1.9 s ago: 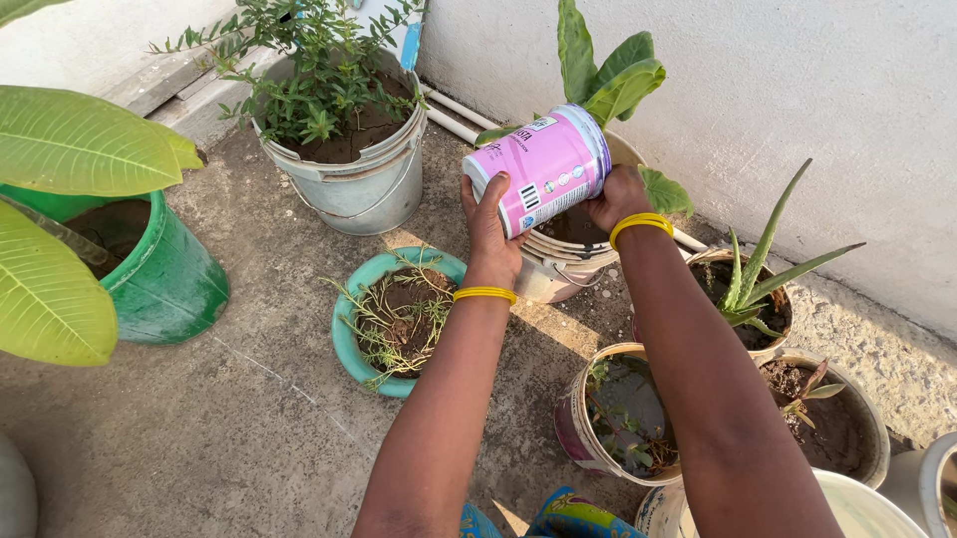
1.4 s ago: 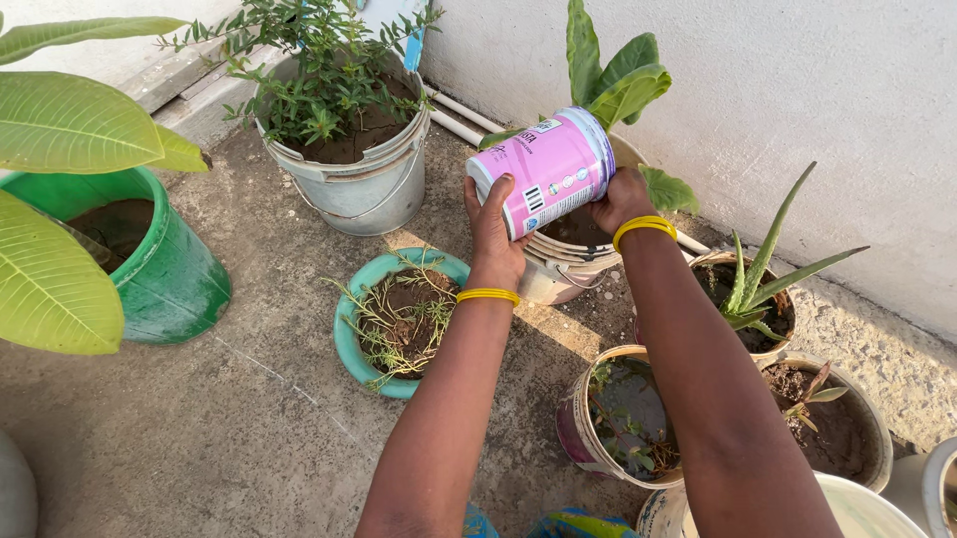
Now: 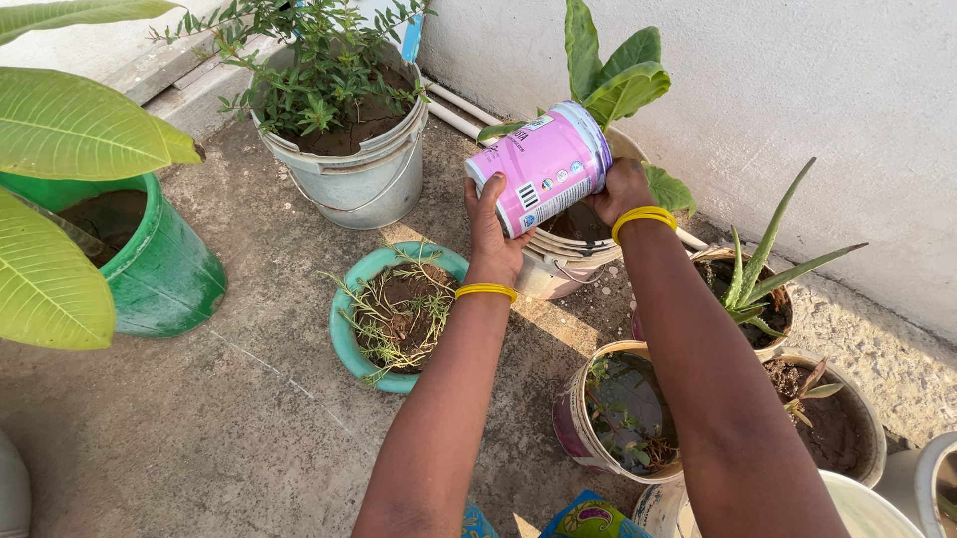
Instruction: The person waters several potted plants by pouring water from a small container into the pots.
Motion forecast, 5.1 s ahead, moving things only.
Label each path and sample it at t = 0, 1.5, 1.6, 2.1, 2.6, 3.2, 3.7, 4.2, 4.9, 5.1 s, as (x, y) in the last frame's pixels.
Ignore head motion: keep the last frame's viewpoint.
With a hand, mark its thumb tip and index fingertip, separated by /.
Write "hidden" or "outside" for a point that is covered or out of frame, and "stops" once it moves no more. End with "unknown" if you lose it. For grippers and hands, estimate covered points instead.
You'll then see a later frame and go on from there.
small pink paint container: (538, 167) (377, 182) (378, 183) (370, 184) (356, 189) (358, 186) (389, 180) (387, 183) (378, 184) (373, 184)
left hand: (505, 179)/(469, 172) (311, 173)/(325, 175) (312, 174)/(328, 177) (302, 177)/(320, 182) (288, 181)/(308, 185) (291, 176)/(313, 179) (325, 171)/(336, 169) (324, 169)/(343, 174) (313, 174)/(330, 175) (307, 174)/(321, 173)
right hand: (612, 158)/(586, 155) (446, 180)/(423, 181) (447, 184)/(423, 185) (439, 187)/(419, 190) (423, 191)/(405, 195) (423, 186)/(406, 191) (448, 183)/(431, 184) (445, 189)/(429, 191) (438, 187)/(422, 190) (429, 187)/(413, 190)

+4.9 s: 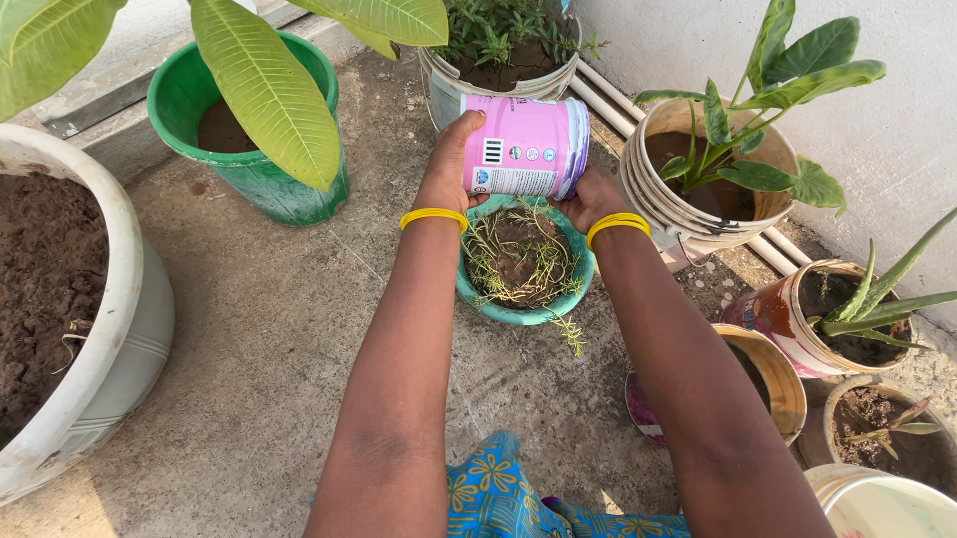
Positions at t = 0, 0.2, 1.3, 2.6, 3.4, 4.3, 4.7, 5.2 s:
small pink paint container: (523, 146) (521, 145) (494, 156) (523, 165) (534, 152) (815, 211) (930, 415) outside
left hand: (482, 117)/(484, 126) (477, 116)/(477, 122) (450, 120)/(457, 138) (492, 125)/(491, 138) (507, 113)/(490, 109) (722, 211)/(693, 177) (850, 372)/(830, 361) (734, 470)/(725, 464)
right hand: (574, 165)/(555, 165) (567, 163)/(549, 162) (541, 177)/(525, 178) (561, 192)/(544, 194) (580, 186)/(560, 187) (868, 213)/(867, 206) outside outside/(783, 531)

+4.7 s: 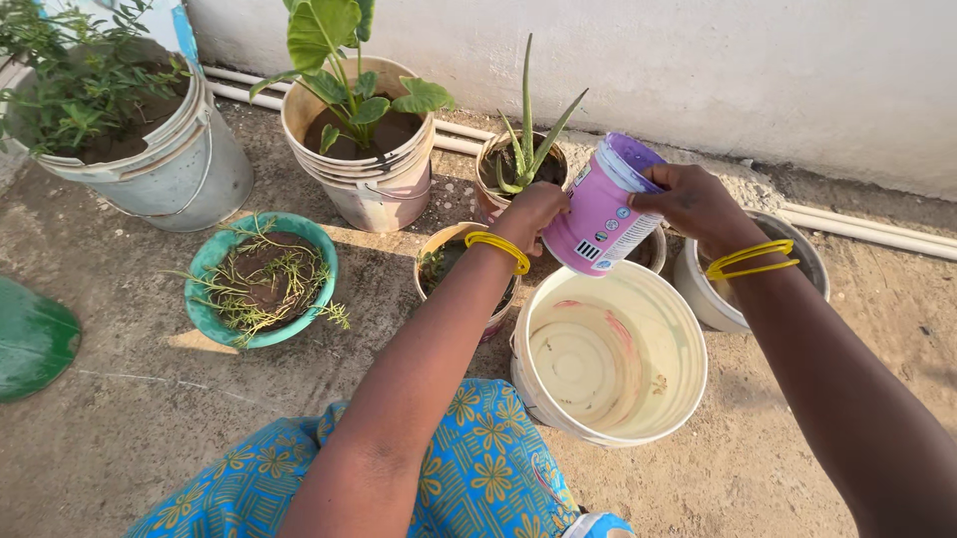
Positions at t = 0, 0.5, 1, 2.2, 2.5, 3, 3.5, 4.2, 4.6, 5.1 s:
small pink paint container: (606, 205) (610, 372) (583, 382) (618, 335) (536, 183) (240, 94) (157, 90) (176, 91) (182, 94) (189, 61)
left hand: (565, 206)/(561, 204) (577, 314)/(574, 314) (585, 325)/(580, 325) (584, 247)/(580, 255) (482, 121)/(501, 152) (195, 138)/(247, 127) (120, 156)/(178, 134) (131, 143)/(162, 129) (140, 147)/(164, 128) (153, 151)/(174, 136)
right hand: (628, 201)/(626, 195) (617, 348)/(615, 332) (594, 348)/(584, 338) (619, 328)/(620, 307) (530, 193)/(533, 166) (220, 73)/(217, 39) (128, 56)/(127, 29) (166, 4)/(157, 13) (194, 31)/(173, 35) (219, 27)/(199, 28)

